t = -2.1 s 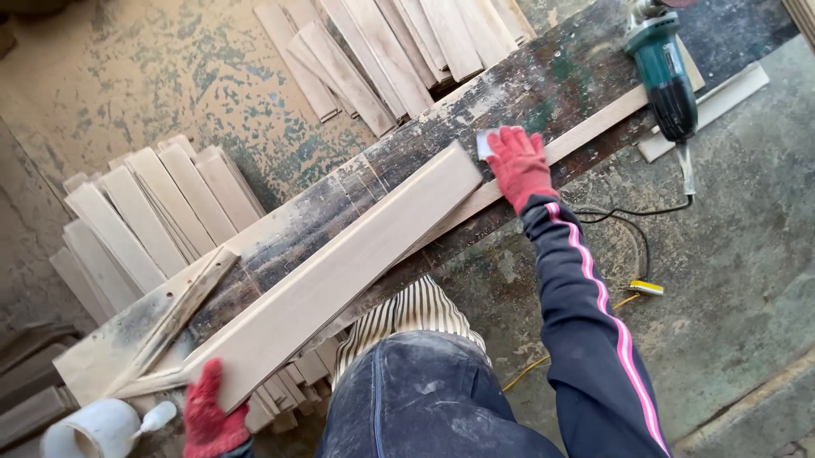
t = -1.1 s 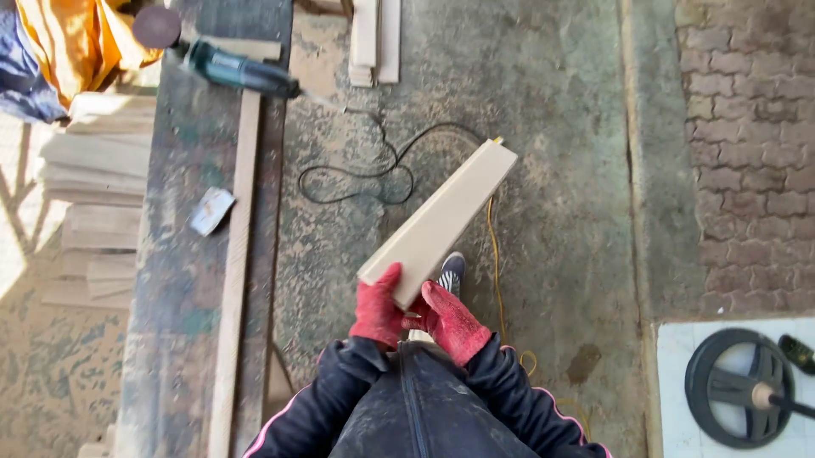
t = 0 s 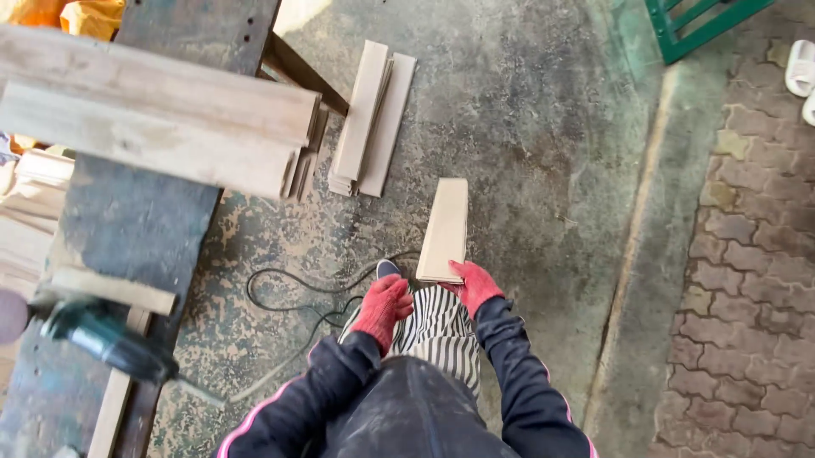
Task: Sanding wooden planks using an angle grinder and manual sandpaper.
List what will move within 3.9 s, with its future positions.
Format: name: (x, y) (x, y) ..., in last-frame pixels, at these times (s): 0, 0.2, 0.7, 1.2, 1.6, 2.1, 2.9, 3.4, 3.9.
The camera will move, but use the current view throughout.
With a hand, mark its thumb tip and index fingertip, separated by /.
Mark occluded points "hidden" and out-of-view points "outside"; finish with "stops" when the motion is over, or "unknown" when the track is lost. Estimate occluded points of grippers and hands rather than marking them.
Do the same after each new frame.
light wooden plank: (446, 229) (435, 182) (413, 135) (396, 159) stops
light wooden plank: (143, 140) (143, 140) (143, 140) (143, 140) (143, 140) (143, 140) (143, 140) (195, 282) (157, 322)
left hand: (405, 283)/(400, 282) (396, 279)/(396, 279) (416, 306)/(421, 310) (436, 290)/(436, 294) (435, 300)/(436, 299) (301, 389)/(311, 375) (348, 312)/(330, 320) (342, 258)/(334, 263) (354, 283)/(341, 281)
right hand: (448, 277)/(450, 265) (448, 225)/(442, 221) (419, 186)/(420, 178) (433, 211)/(432, 203) (482, 248)/(481, 245) (308, 267)/(302, 210) (346, 247)/(348, 196) (356, 235)/(332, 201) (272, 237)/(288, 209)

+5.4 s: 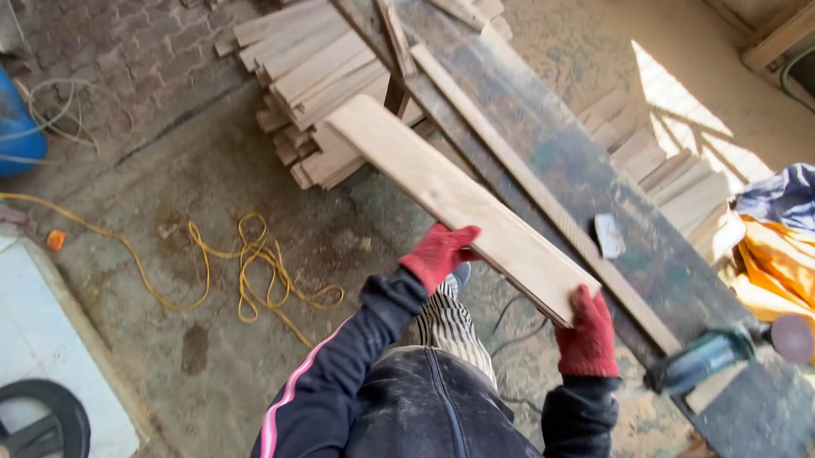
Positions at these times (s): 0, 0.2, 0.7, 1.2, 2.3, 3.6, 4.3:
light wooden plank: (461, 206) (514, 163) (491, 93) (492, 84) (486, 92) stops
teal angle grinder: (711, 356) (711, 356) (711, 356) (711, 356) (761, 333) (506, 57) (505, 73)
left hand: (474, 233)/(468, 223) (507, 183)/(500, 186) (502, 94)/(494, 99) (512, 79)/(511, 68) (585, 174)/(582, 145) (505, 54)/(521, 73) (508, 84)/(525, 93)
right hand: (583, 294)/(583, 286) (601, 249)/(598, 242) (560, 160)/(569, 166) (548, 147)/(578, 150) (714, 325)/(764, 360) (479, 71)/(487, 75) (477, 101)/(488, 103)

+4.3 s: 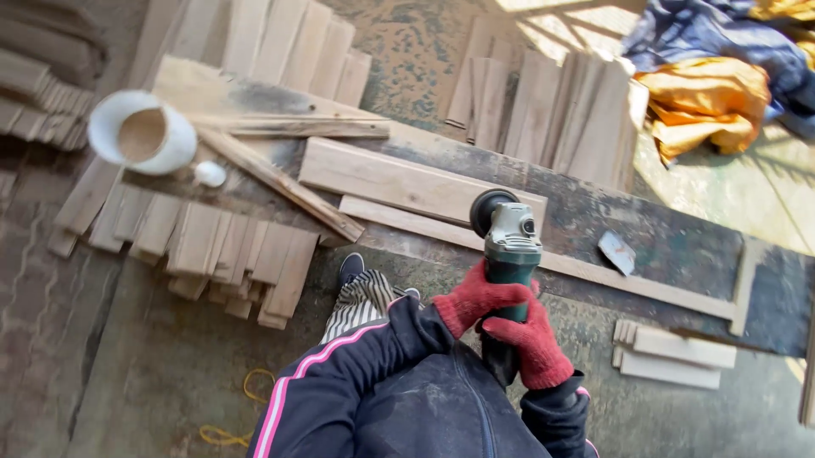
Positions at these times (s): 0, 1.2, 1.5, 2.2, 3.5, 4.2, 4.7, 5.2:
teal angle grinder: (507, 277) (429, 222) (418, 217) (355, 207) (432, 225) (368, 220) (391, 224) (385, 225)
left hand: (519, 290)/(526, 268) (464, 248)/(451, 235) (456, 242)/(442, 231) (403, 223)/(393, 216) (468, 250)/(456, 238) (407, 236)/(397, 230) (435, 244)/(427, 234) (425, 237)/(428, 235)
right hand: (491, 325)/(491, 298) (412, 276)/(430, 263) (405, 272)/(422, 257) (357, 259)/(373, 243) (412, 275)/(430, 262) (364, 273)/(382, 253) (384, 276)/(401, 266) (407, 271)/(411, 260)

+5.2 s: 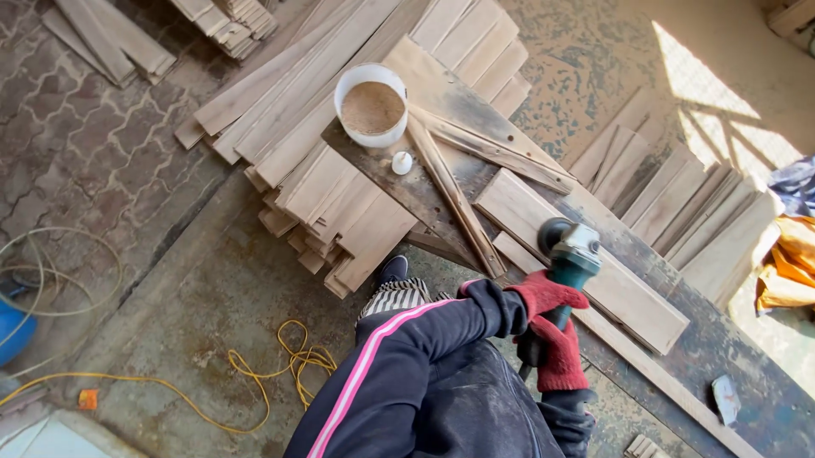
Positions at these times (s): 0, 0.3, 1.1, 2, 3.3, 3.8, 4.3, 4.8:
teal angle grinder: (562, 280) (525, 254) (507, 236) (541, 259) (499, 247) (567, 289) (534, 263) (504, 238)
left hand: (578, 301)/(565, 293) (547, 271)/(530, 257) (527, 246)/(510, 238) (556, 277)/(541, 263) (519, 262)/(500, 254) (582, 311)/(562, 294) (549, 276)/(532, 265) (521, 249)/(504, 244)
right hand: (537, 321)/(537, 309) (495, 305)/(511, 292) (489, 280)/(502, 267) (510, 296)/(525, 289) (478, 295)/(493, 279) (527, 319)/(542, 317) (506, 301)/(520, 294) (482, 285)/(495, 275)

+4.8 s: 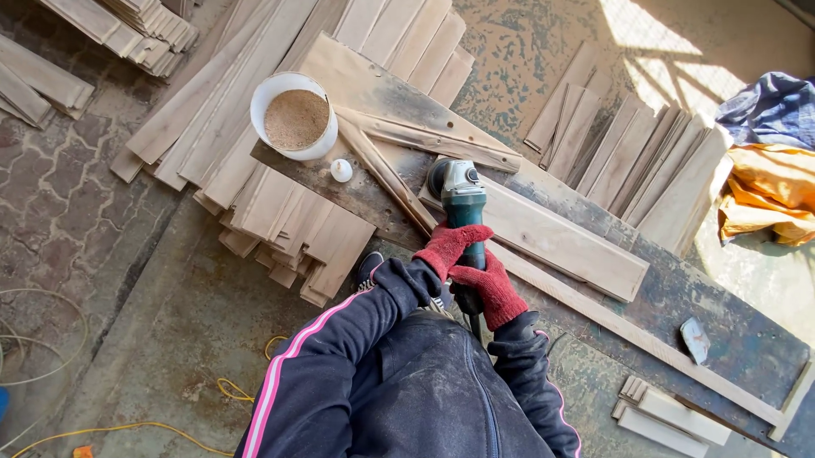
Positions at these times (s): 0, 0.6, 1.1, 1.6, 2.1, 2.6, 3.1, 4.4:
teal angle grinder: (465, 221) (467, 233) (528, 262) (481, 242) (468, 238) (550, 272) (488, 234) (487, 238)
left hand: (483, 230)/(468, 226) (487, 240)/(473, 235) (546, 279)/(528, 266) (502, 253)/(485, 247) (481, 248)/(479, 248) (565, 283)/(545, 271) (506, 242)/(488, 236) (505, 246)/(490, 240)
right hand: (447, 275)/(459, 261) (450, 280)/(462, 267) (493, 299)/(508, 295) (460, 287)/(473, 275) (450, 283)/(463, 271) (522, 303)/(532, 303) (466, 280)/(479, 271) (465, 280)/(477, 273)

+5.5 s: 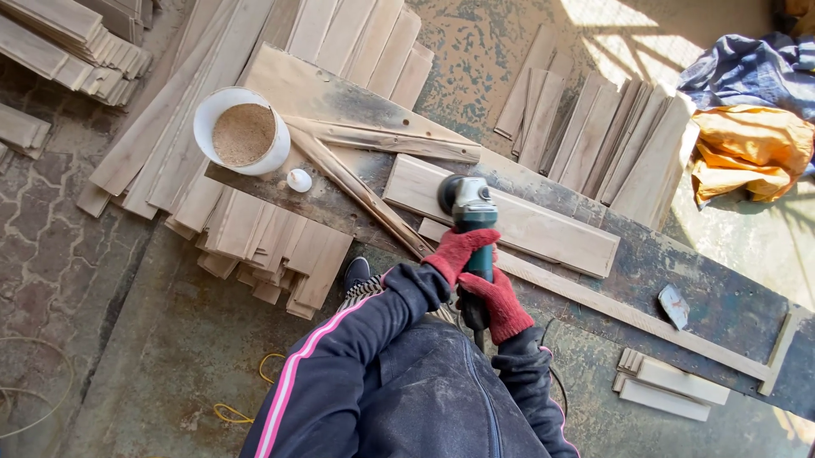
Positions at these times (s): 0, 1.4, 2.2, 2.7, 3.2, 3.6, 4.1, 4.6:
teal angle grinder: (475, 237) (544, 258) (440, 225) (432, 224) (428, 232) (485, 255) (443, 242) (530, 261)
left hand: (496, 236)/(483, 230) (567, 263)/(547, 255) (473, 216)/(456, 220) (460, 217)/(445, 221) (452, 219)/(439, 226) (506, 253)/(492, 246) (473, 234)/(456, 232) (552, 261)/(535, 253)
right hand: (455, 279)/(466, 276) (517, 286)/(525, 288) (419, 274)/(433, 267) (412, 273)/(427, 267) (411, 279)/(427, 274) (456, 294)/(470, 295) (428, 285)/(443, 277) (504, 289)/(514, 292)

